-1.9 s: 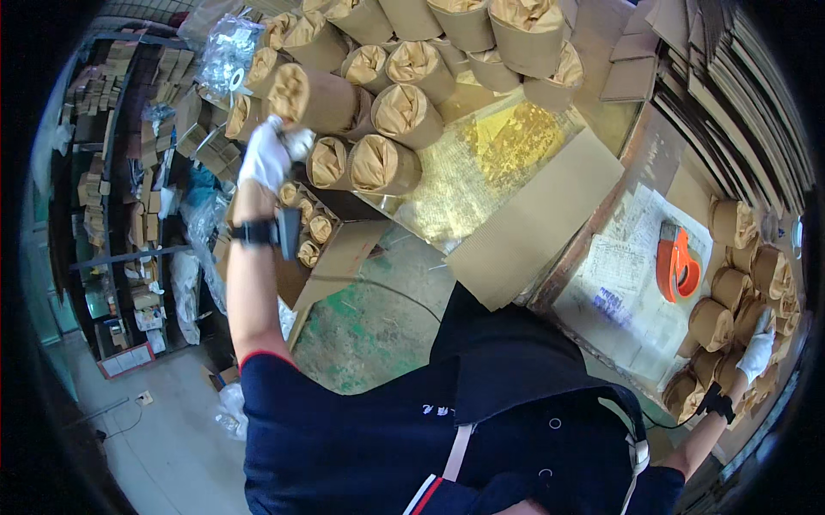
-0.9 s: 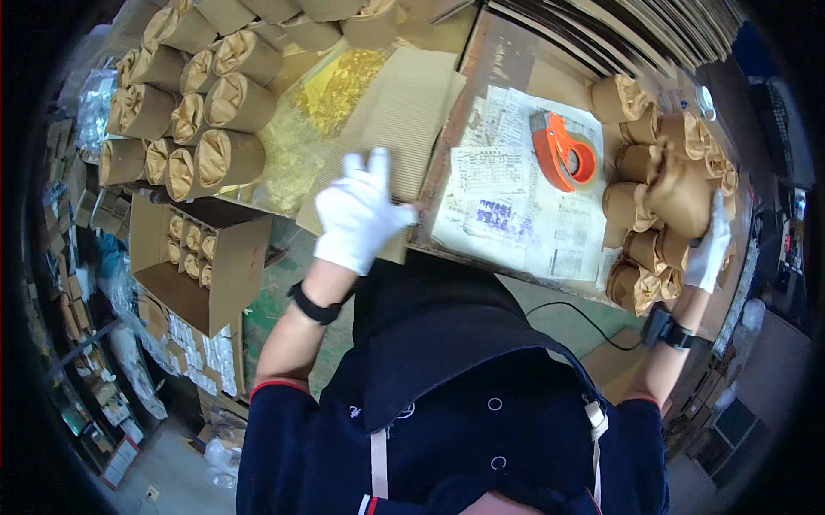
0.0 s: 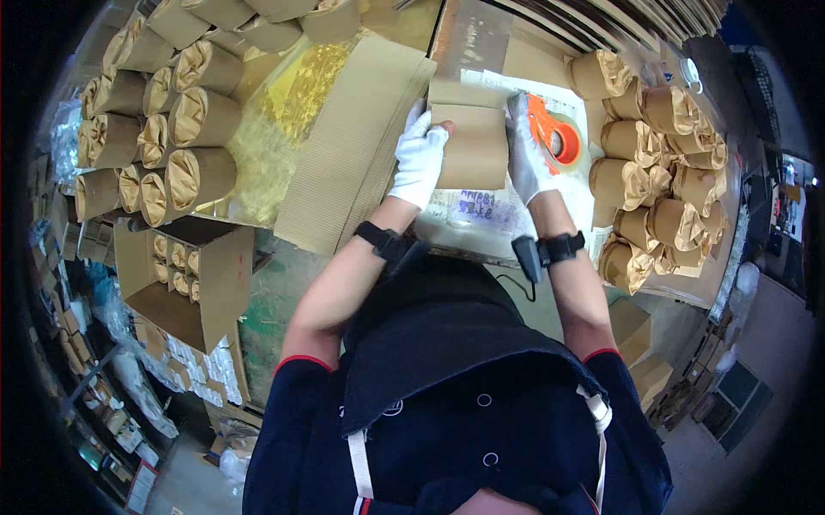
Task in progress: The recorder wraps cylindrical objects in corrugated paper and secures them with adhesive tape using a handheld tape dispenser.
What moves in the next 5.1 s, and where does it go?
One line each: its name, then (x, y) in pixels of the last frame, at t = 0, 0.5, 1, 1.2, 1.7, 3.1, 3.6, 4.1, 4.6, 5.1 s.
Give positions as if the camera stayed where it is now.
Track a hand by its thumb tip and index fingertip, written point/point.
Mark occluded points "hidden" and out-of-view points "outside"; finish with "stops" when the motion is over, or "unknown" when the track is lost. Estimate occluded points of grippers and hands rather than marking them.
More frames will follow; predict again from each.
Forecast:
orange tape dispenser: (552, 135) (530, 123) (571, 208) (517, 214) (511, 241) (536, 125) stops
brown paper-wrapped cylinder: (470, 152) (486, 175) (489, 183) (484, 167) (486, 183) (111, 191) stops
brown paper-wrapped cylinder: (619, 183) (619, 183) (619, 183) (619, 183) (619, 183) (616, 186) (615, 185) (547, 208) (461, 193) (452, 168)
corrugated paper strip: (468, 126) (485, 176) (488, 183) (481, 167) (482, 183) (119, 188) stops
corrugated paper strip: (355, 144) (355, 144) (355, 144) (355, 144) (355, 144) (355, 144) (363, 140) (439, 147) (447, 136) (448, 154)
left hand: (451, 133)/(450, 116) (469, 219)/(485, 189) (479, 226)/(480, 157) (477, 210)/(496, 151) (487, 209)/(489, 144) (99, 213)/(110, 203) (349, 211)/(313, 159) (474, 232)/(439, 186) (450, 221)/(442, 211) (439, 152)/(433, 123)
right hand: (504, 107)/(497, 108) (532, 125)/(537, 126) (593, 213)/(581, 210) (530, 209)/(526, 226) (518, 236)/(519, 255) (613, 181)/(633, 184) (620, 184)/(617, 168) (588, 192)/(574, 182) (473, 164)/(493, 155) (482, 137)/(498, 115)

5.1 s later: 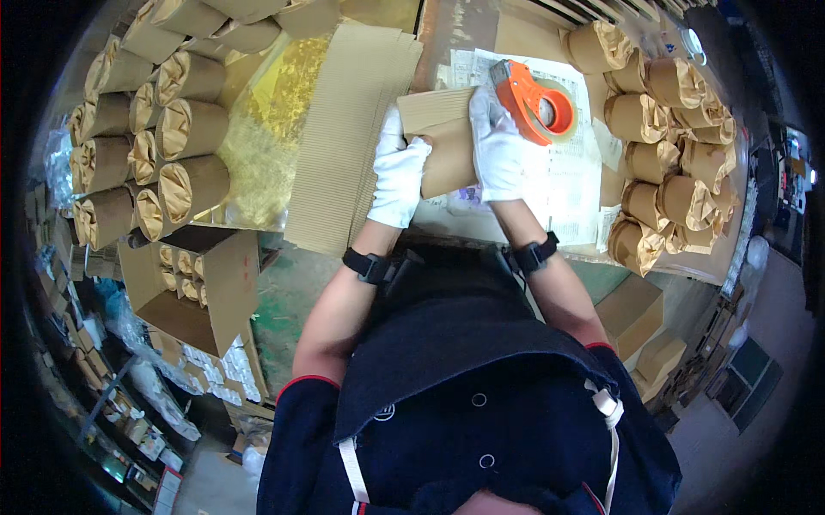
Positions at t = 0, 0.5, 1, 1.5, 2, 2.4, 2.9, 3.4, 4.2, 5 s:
orange tape dispenser: (534, 103) (530, 90) (518, 204) (533, 231) (554, 145) (554, 145) (554, 145) (554, 145) (554, 145) (568, 157)
brown paper-wrapped cylinder: (445, 154) (490, 172) (470, 157) (487, 177) (408, 227) (228, 82) (223, 72) stops
brown paper-wrapped cylinder: (687, 203) (687, 203) (687, 203) (687, 203) (687, 203) (687, 196) (683, 198) (587, 177) (466, 146) (502, 172)
corrugated paper strip: (441, 139) (488, 172) (467, 157) (478, 178) (412, 218) (245, 79) (237, 74) stops
corrugated paper strip: (346, 135) (346, 135) (346, 135) (346, 135) (346, 135) (346, 135) (355, 129) (447, 147) (468, 124) (498, 171)
left hand: (430, 139)/(421, 108) (481, 218)/(484, 154) (469, 200)/(474, 133) (481, 205)/(485, 144) (383, 226)/(388, 197) (211, 109)/(224, 105) (354, 222)/(311, 168) (473, 236)/(442, 197) (440, 124)/(430, 97) (486, 220)/(489, 145)
right hand: (476, 119)/(490, 93) (516, 105)/(549, 109) (528, 195)/(525, 211) (520, 220)/(527, 238) (592, 159)/(598, 153) (677, 200)/(695, 207) (696, 209)/(690, 181) (629, 190)/(629, 164) (489, 99)/(498, 101) (559, 172)/(565, 173)

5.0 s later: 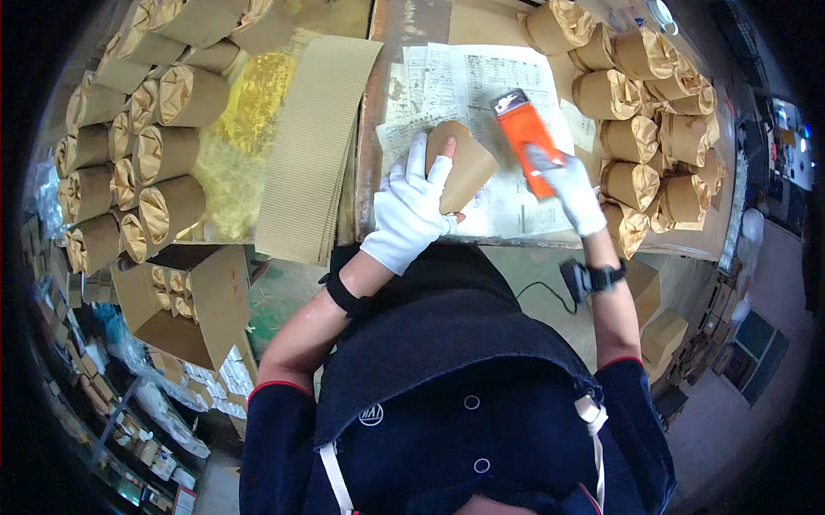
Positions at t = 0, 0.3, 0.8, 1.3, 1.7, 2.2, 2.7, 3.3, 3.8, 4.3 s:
orange tape dispenser: (526, 142) (489, 204) (493, 219) (549, 131) (538, 134) stops
brown paper-wrapped cylinder: (458, 165) (443, 154) (452, 162) (396, 217) (261, 182) (198, 150) stops
brown paper-wrapped cylinder: (625, 228) (625, 228) (625, 228) (625, 228) (615, 227) (613, 224) (549, 202) (436, 160) (433, 148) (459, 166)
corrugated paper strip: (458, 165) (443, 154) (449, 162) (400, 211) (273, 180) (213, 148) stops
corrugated paper strip: (313, 148) (313, 148) (313, 148) (313, 148) (313, 148) (315, 139) (403, 143) (428, 102) (434, 148) (459, 166)
left hand: (453, 215)/(447, 139) (445, 207)/(445, 139) (452, 178)/(445, 112) (368, 223)/(358, 189) (231, 217)/(234, 213) (327, 232)/(280, 186) (427, 233)/(395, 183) (411, 155)/(412, 142) (412, 164)/(421, 136) (447, 212)/(448, 133)
right hand: (525, 160)/(534, 161) (500, 201)/(511, 212) (492, 215)/(504, 225) (531, 150)/(551, 149) (630, 219)/(637, 233) (615, 225)/(619, 225) (600, 192)/(586, 176) (455, 99)/(469, 96) (472, 92)/(473, 85) (529, 154)/(548, 159)

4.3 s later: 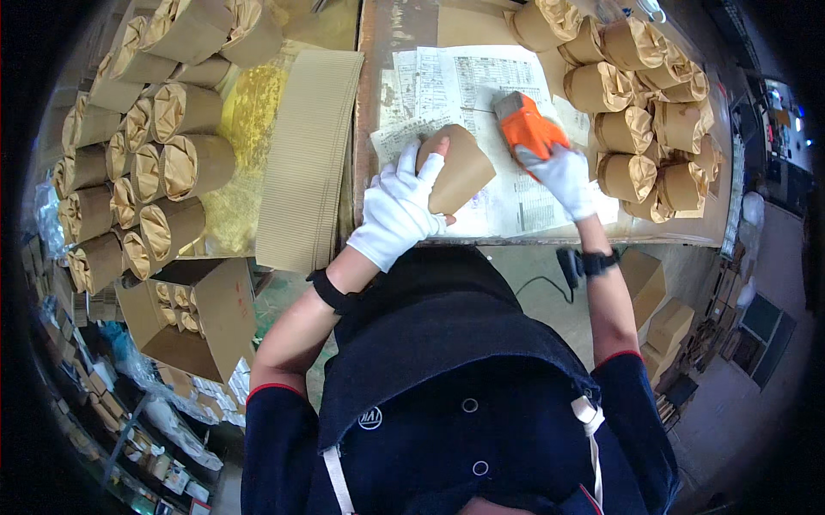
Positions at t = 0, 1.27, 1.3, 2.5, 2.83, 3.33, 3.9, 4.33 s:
orange tape dispenser: (531, 131) (496, 216) (492, 211) (554, 175) stops
brown paper-wrapped cylinder: (454, 169) (464, 160) (464, 158) (413, 146) (427, 154) (388, 216) (266, 119) (228, 90)
corrugated paper strip: (454, 169) (462, 159) (461, 156) (411, 146) (425, 153) (390, 211) (284, 118) (244, 93)
left hand: (445, 214)/(441, 136) (461, 186)/(475, 133) (458, 182)/(474, 130) (421, 115)/(417, 91) (433, 127)/(425, 102) (376, 241)/(346, 190) (230, 154)/(241, 156) (308, 232)/(264, 176)
right hand: (523, 152)/(543, 156) (491, 202)/(506, 223) (485, 201)/(505, 219) (423, 189)/(425, 161) (410, 235)/(402, 221) (623, 181)/(641, 189) (614, 172)/(630, 177) (647, 164)/(645, 158)

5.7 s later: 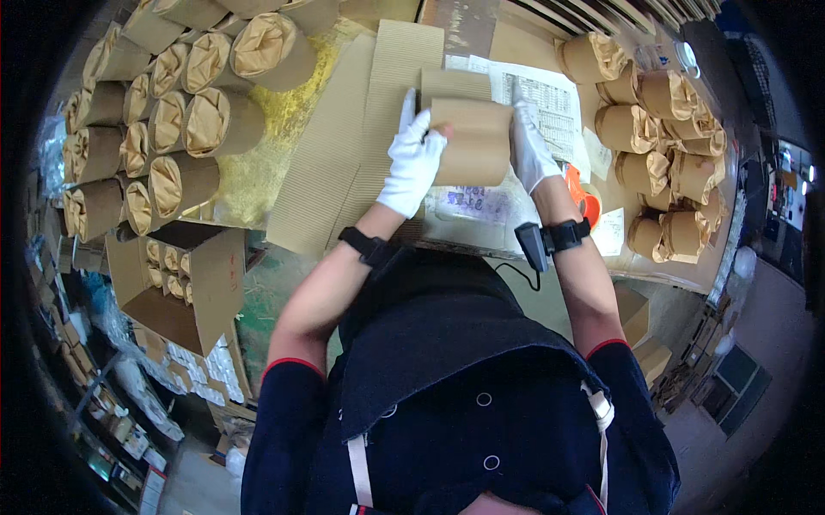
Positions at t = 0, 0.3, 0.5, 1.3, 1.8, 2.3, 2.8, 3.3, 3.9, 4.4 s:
orange tape dispenser: (583, 200) (583, 200) (583, 200) (504, 230) (496, 245) (572, 153) (570, 150) (573, 160) stops
brown paper-wrapped cylinder: (470, 148) (459, 150) (483, 165) (490, 170) (490, 179) (414, 217) (221, 184) stops
brown paper-wrapped cylinder: (668, 95) (668, 95) (668, 95) (668, 95) (668, 95) (668, 95) (668, 95) (665, 97) (600, 121) (458, 157)
corrugated paper strip: (462, 122) (457, 150) (479, 166) (486, 170) (486, 179) (414, 208) (236, 177) stops
corrugated paper strip: (393, 109) (393, 109) (393, 109) (393, 109) (393, 109) (393, 109) (393, 109) (405, 150) (449, 150) (453, 102)
left hand: (441, 128)/(445, 104) (431, 142)/(436, 113) (454, 197)/(470, 180) (464, 218)/(498, 174) (481, 203)/(498, 144) (385, 208)/(393, 170) (215, 218)/(220, 212) (394, 254)/(423, 224) (437, 238)/(442, 231) (445, 159)/(445, 139)
right hand: (494, 95)/(488, 106) (492, 103)/(504, 103) (521, 134)/(518, 124) (512, 230)/(506, 240) (501, 238)/(499, 246) (552, 161)/(574, 172) (555, 158)/(576, 166) (670, 101)/(685, 117) (634, 123)/(624, 113) (469, 104)/(482, 105)

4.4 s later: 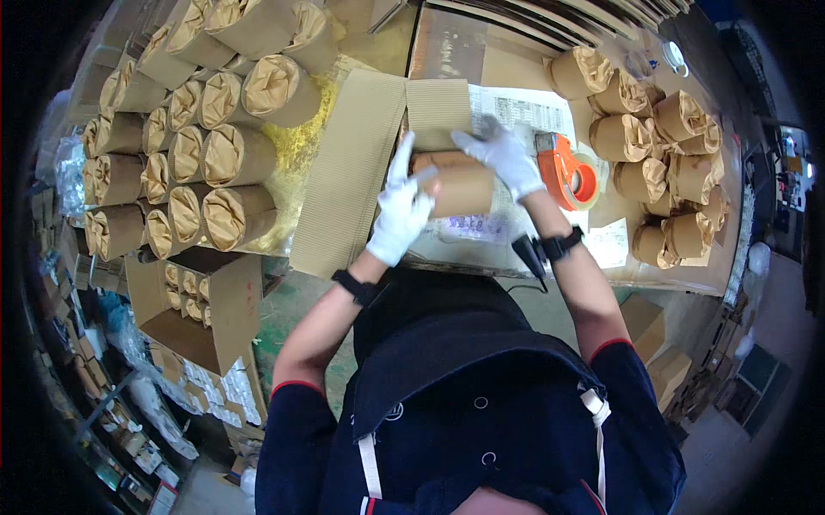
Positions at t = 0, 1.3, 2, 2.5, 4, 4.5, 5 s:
orange tape dispenser: (566, 171) (503, 227) (511, 211) (574, 171) (566, 177) stops
brown paper-wrapped cylinder: (454, 183) (468, 179) (433, 197) (133, 137) (140, 133) stops
brown paper-wrapped cylinder: hidden hidden hidden hidden (474, 192) (441, 167) (450, 177)
corrugated paper strip: (441, 131) (468, 179) (433, 198) (138, 135) (146, 133) stops
corrugated paper strip: (346, 167) (346, 167) (346, 167) (346, 167) (426, 163) (432, 138) (449, 177)
left hand: (438, 186)/(436, 167) (465, 218)/(474, 158) (442, 199)/(417, 150) (137, 121)/(105, 152) (415, 262)/(435, 247) (419, 148)/(414, 130) (446, 210)/(456, 186)
right hand: (458, 132)/(473, 131) (515, 226)/(515, 228) (523, 197)/(516, 217) (563, 175)/(575, 180) (514, 174)/(500, 165) (459, 100)/(443, 115) (486, 124)/(484, 123)

